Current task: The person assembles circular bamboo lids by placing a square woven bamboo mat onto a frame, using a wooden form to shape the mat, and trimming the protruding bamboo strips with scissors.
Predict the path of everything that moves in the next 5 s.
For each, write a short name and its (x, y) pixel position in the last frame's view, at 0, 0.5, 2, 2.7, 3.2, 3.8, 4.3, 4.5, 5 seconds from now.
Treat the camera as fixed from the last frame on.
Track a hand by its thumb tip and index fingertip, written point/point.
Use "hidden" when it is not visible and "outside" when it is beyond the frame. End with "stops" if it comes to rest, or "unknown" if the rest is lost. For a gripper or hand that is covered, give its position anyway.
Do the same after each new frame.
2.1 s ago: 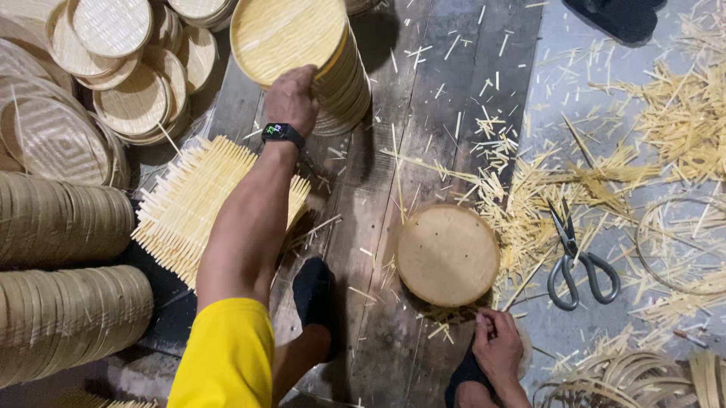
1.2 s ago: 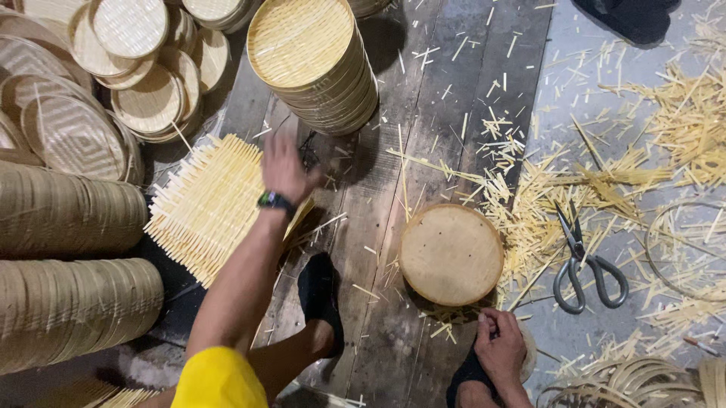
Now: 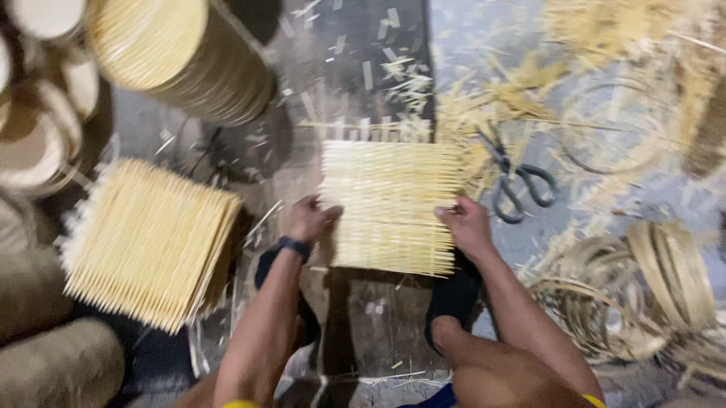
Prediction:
woven bamboo mat: (389, 206) (392, 204) (405, 205) stops
thin bamboo hoop: hidden hidden hidden outside (617, 185) (445, 322) (435, 249) (421, 198) (419, 248)
left hand: (341, 204)/(326, 193) (351, 211)/(326, 202) (519, 183)/(503, 135) (409, 209)/(399, 190) (536, 212)/(546, 193) (401, 202)/(408, 252) (377, 185)/(403, 206) (336, 172)/(361, 177) (376, 178)/(364, 199)
right hand: (436, 211)/(439, 206) (560, 179)/(573, 173) (525, 236)/(521, 228) (715, 249)/(718, 257) (546, 249)/(551, 246) (418, 269)/(426, 253) (446, 203)/(458, 175) (513, 182)/(474, 188) (470, 196)/(473, 227)

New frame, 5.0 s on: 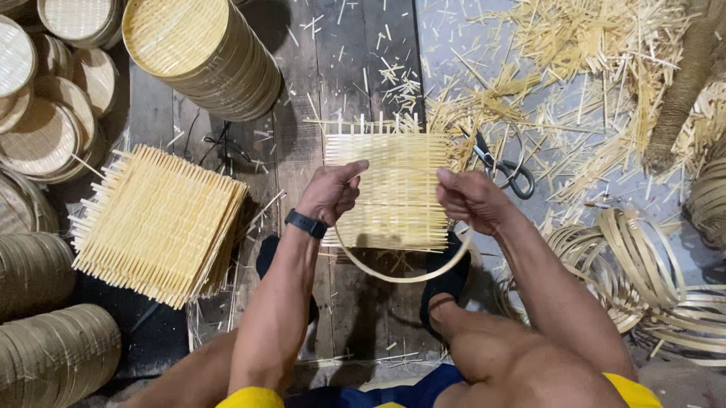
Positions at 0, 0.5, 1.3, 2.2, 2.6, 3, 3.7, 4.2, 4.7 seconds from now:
woven bamboo mat: (387, 190) (387, 190) (385, 187) (385, 189) (383, 185) (387, 168) (396, 166) (391, 184) (387, 186)
thin bamboo hoop: (400, 223) (393, 192) (384, 189) (384, 191) (383, 195) (391, 179) (392, 175) (390, 186) (387, 189)
left hand: (360, 160)/(348, 179) (324, 157)/(335, 177) (336, 193)/(330, 188) (337, 193)/(331, 189) (336, 193)/(330, 189) (377, 145)/(375, 132) (381, 139)/(382, 134) (383, 135)/(385, 135) (379, 136)/(371, 146)
right hand: (444, 172)/(448, 202) (459, 142)/(443, 170) (427, 182)/(430, 174) (428, 186)/(434, 180) (428, 188)/(434, 184) (363, 234)/(361, 193) (367, 230)/(364, 202) (399, 140)/(409, 156) (403, 141)/(405, 162)

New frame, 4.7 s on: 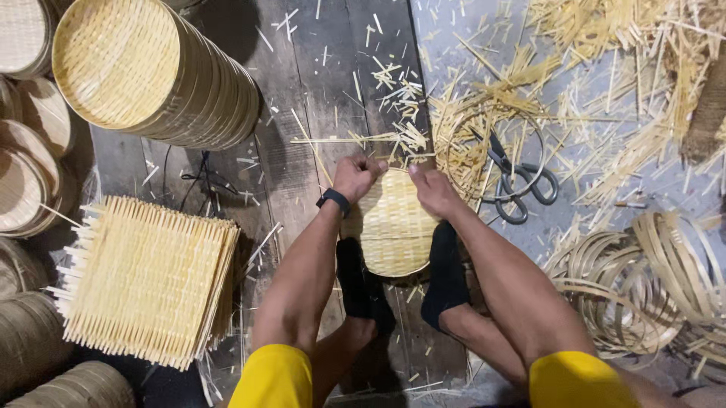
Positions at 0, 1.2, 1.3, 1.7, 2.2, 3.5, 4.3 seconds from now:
woven bamboo mat: (396, 222) (379, 227) (387, 226) (382, 235) (373, 224) (388, 223) (395, 228)
round wooden form: hidden hidden hidden (380, 230) (374, 221) (389, 217) (397, 225)
metal scissors: (515, 181) (515, 181) (515, 181) (512, 195) (501, 184) (455, 224) (446, 197)
thin bamboo hoop: (396, 223) (379, 227) (387, 226) (380, 236) (373, 225) (388, 223) (395, 228)
dark thin ring: (497, 155) (482, 167) (489, 162) (518, 139) (558, 108) stops
left hand: (384, 164)/(375, 174) (370, 193)/(362, 176) (377, 192)/(370, 181) (368, 284)/(375, 270) (396, 224)/(334, 200) (422, 226)/(370, 196) (419, 249)/(388, 197)
right hand: (412, 169)/(416, 187) (505, 204)/(521, 194) (557, 230)/(573, 221) (487, 223)/(492, 213) (505, 209)/(527, 188) (461, 237)/(489, 222) (461, 214)/(477, 200)

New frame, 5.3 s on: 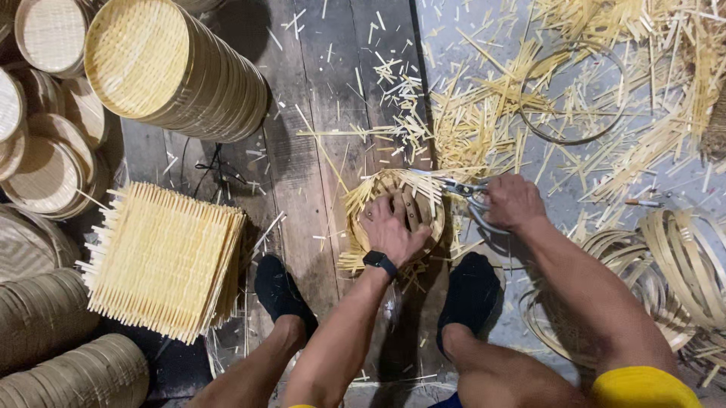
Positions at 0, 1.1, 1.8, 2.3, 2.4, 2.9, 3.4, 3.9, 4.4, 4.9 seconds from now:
woven bamboo mat: (395, 218) (391, 216) (389, 218) (382, 214) (382, 213) (386, 216) (390, 219) (410, 225) (403, 227) (401, 216)
round wooden form: (399, 213) (395, 214) (393, 218) (385, 212) (385, 211) (388, 216) (387, 222) (409, 229) (402, 228) (399, 215)
metal scissors: (463, 193) (442, 186) (428, 180) (440, 185) (440, 183) (430, 178) (505, 157) (510, 160) stops
thin bamboo hoop: (395, 218) (391, 216) (389, 218) (382, 214) (382, 213) (386, 216) (390, 219) (410, 225) (403, 227) (401, 216)
left hand: (428, 230)/(397, 191) (422, 218)/(382, 181) (405, 253)/(404, 196) (414, 222)/(377, 186) (414, 225)/(381, 188) (403, 250)/(407, 200) (375, 181)/(362, 170) (405, 179)/(397, 176) (363, 214)/(355, 213) (375, 244)/(379, 242)
right hand: (477, 203)/(493, 196) (462, 194)/(471, 191) (455, 187)/(469, 186) (465, 190)/(474, 188) (462, 187)/(475, 177) (463, 193)/(467, 175) (488, 195)/(509, 178) (440, 201)/(448, 202) (445, 222)/(447, 221) (436, 233)/(437, 240)

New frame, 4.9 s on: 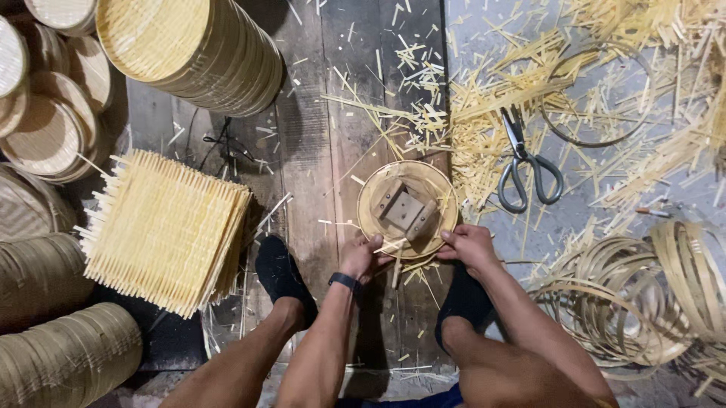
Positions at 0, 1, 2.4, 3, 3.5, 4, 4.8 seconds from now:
woven bamboo mat: (408, 211) (430, 183) (337, 77) (182, 19) (177, 23) stops
round wooden form: (407, 210) (427, 211) (486, 224) (483, 233) (430, 201) (397, 191) hidden
thin bamboo hoop: (408, 211) (430, 183) (337, 77) (182, 19) (177, 23) stops
woven bamboo mat: (163, 231) (163, 231) (163, 231) (163, 231) (163, 231) (163, 231) (341, 184)
left hand: (380, 236)/(384, 234) (403, 186)/(407, 175) (320, 153)/(336, 134) (205, 76)/(211, 56) (356, 166)/(350, 165) (295, 205)/(269, 183) (371, 230)/(375, 219)
right hand: (443, 230)/(443, 238) (432, 208)/(419, 204) (521, 233)/(493, 214) (515, 241)/(497, 221) (468, 197)/(441, 181) (447, 206)/(438, 208) (477, 188)/(456, 191)

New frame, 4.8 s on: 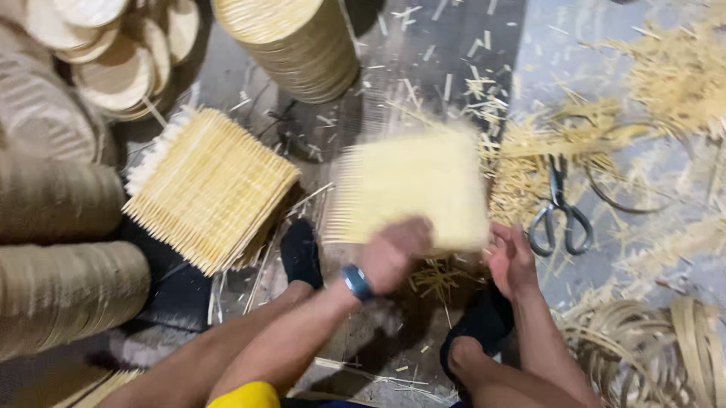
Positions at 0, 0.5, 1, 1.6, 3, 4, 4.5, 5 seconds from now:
woven bamboo mat: (408, 190) (442, 214) (441, 220) (457, 222) (457, 222) (457, 222) (457, 222) (450, 211)
thin bamboo hoop: hidden hidden hidden outside (476, 320) (471, 227) (466, 208) (448, 212)
left hand: (412, 242)/(421, 233) (388, 206)/(377, 199) (376, 213)/(358, 199) (363, 190)/(349, 179) (459, 178)/(456, 225) (412, 163)/(408, 185) (405, 163)/(407, 182) (399, 198)/(396, 187)
right hand: (510, 230)/(488, 228) (479, 232)/(487, 232) (622, 276)/(632, 270) (724, 407)/outside (446, 248)/(467, 244) (573, 204)/(532, 218) (545, 207)/(533, 214) (498, 216)/(504, 212)

